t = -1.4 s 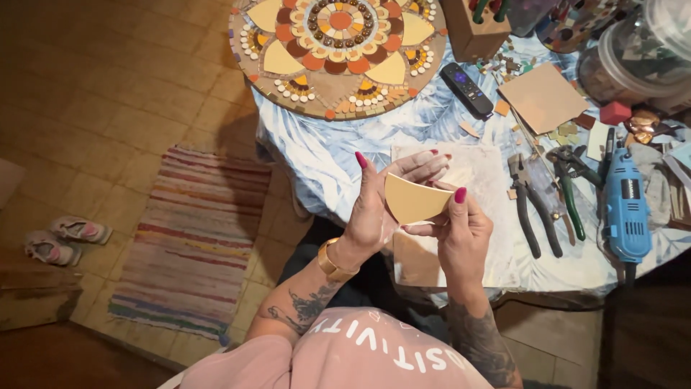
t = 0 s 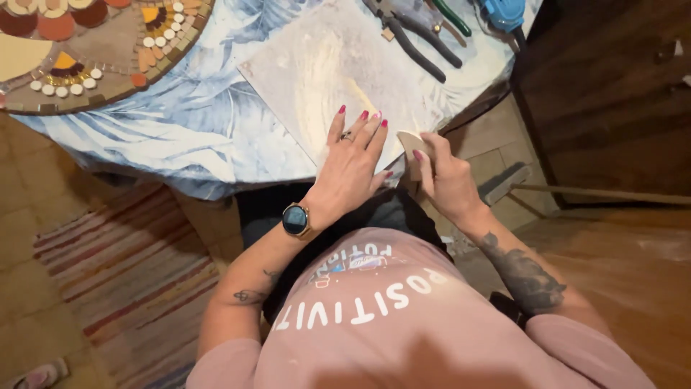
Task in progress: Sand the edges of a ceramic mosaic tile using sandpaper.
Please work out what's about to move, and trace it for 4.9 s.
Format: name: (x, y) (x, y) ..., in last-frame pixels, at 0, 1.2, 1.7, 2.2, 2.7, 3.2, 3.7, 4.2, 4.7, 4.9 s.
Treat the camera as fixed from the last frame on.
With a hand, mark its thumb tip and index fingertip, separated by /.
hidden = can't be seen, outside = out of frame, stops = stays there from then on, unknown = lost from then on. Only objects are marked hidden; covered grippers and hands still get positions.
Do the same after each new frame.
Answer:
yellow petal-shaped ceramic tile: (412, 147) (404, 149) (404, 154) (403, 150) (405, 156) (404, 152) (420, 159) (325, 92) (314, 94) (338, 108)
left hand: (386, 174)/(386, 123) (390, 164)/(391, 124) (388, 161)/(388, 122) (387, 162)/(390, 122) (390, 160)/(388, 120) (388, 162)/(388, 122) (391, 165)/(386, 122) (249, 113)/(324, 79) (252, 117)/(316, 84) (284, 142)/(326, 125)
right hand: (418, 155)/(422, 134) (407, 150)/(406, 133) (405, 156)/(405, 136) (404, 150)/(407, 133) (406, 162)/(407, 143) (405, 149)/(407, 133) (432, 149)/(425, 132) (308, 149)/(302, 111) (311, 159)/(292, 112) (307, 163)/(279, 118)

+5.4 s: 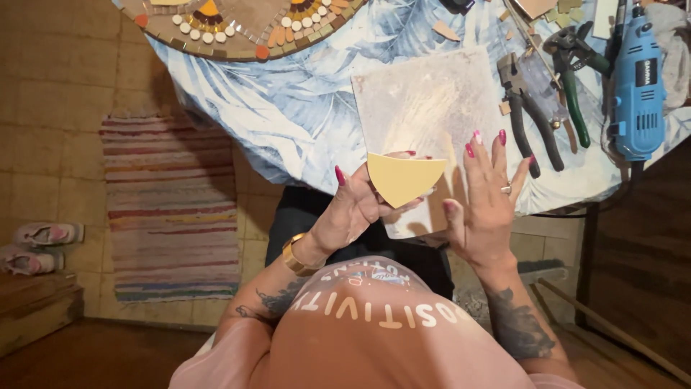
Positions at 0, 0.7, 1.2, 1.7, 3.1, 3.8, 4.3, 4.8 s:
yellow petal-shaped ceramic tile: (404, 178) (410, 183) (421, 186) (466, 209) (471, 216) (465, 219) (422, 101) (311, 98)
left hand: (331, 169)/(405, 154) (338, 175)/(410, 162) (392, 190)/(417, 172) (450, 247)/(433, 261) (439, 229)/(456, 207) (438, 227)/(454, 202) (402, 159)/(389, 91) (256, 93)/(307, 73)
right hand: (441, 203)/(465, 145) (426, 197)/(438, 164) (437, 196)/(446, 165) (455, 215)/(483, 164) (473, 223)/(485, 215) (462, 238)/(473, 230) (439, 107)/(453, 80) (327, 66)/(339, 93)

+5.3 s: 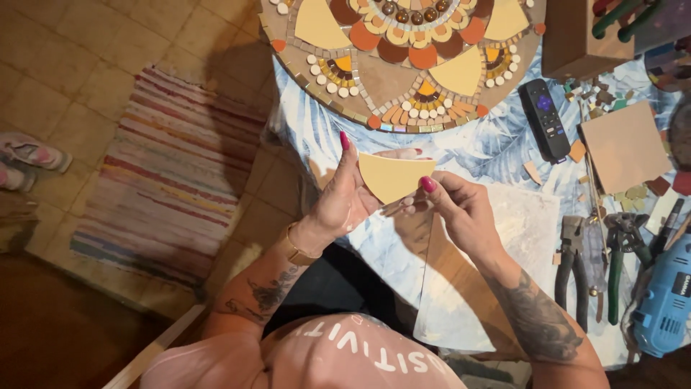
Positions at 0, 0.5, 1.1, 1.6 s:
left hand: (341, 137)/(409, 148) (356, 145)/(416, 156) stops
right hand: (413, 177)/(407, 191) (390, 213)/(399, 169) (382, 209)/(395, 155) (391, 204)/(399, 149)

